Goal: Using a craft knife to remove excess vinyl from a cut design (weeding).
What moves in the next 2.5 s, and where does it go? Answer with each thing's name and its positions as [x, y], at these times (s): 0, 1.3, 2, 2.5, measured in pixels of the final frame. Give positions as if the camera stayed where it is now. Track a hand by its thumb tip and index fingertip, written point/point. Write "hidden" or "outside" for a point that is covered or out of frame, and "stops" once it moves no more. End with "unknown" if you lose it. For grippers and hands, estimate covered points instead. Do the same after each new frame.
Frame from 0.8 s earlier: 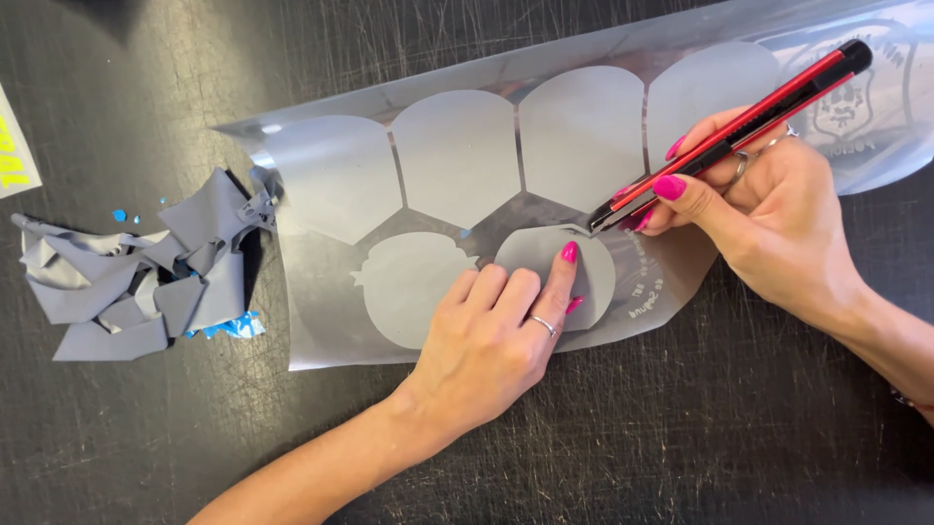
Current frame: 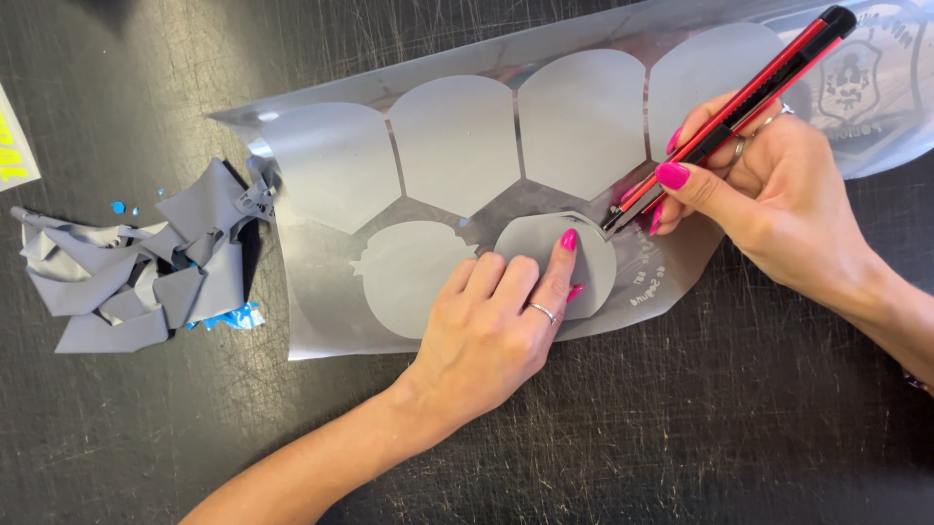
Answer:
left hand: [560, 279]/[569, 241] [554, 283]/[582, 249] [564, 284]/[581, 238] [558, 314]/[575, 248]
right hand: [664, 173]/[678, 173] [665, 165]/[687, 163] [663, 172]/[679, 195] [663, 169]/[677, 231]

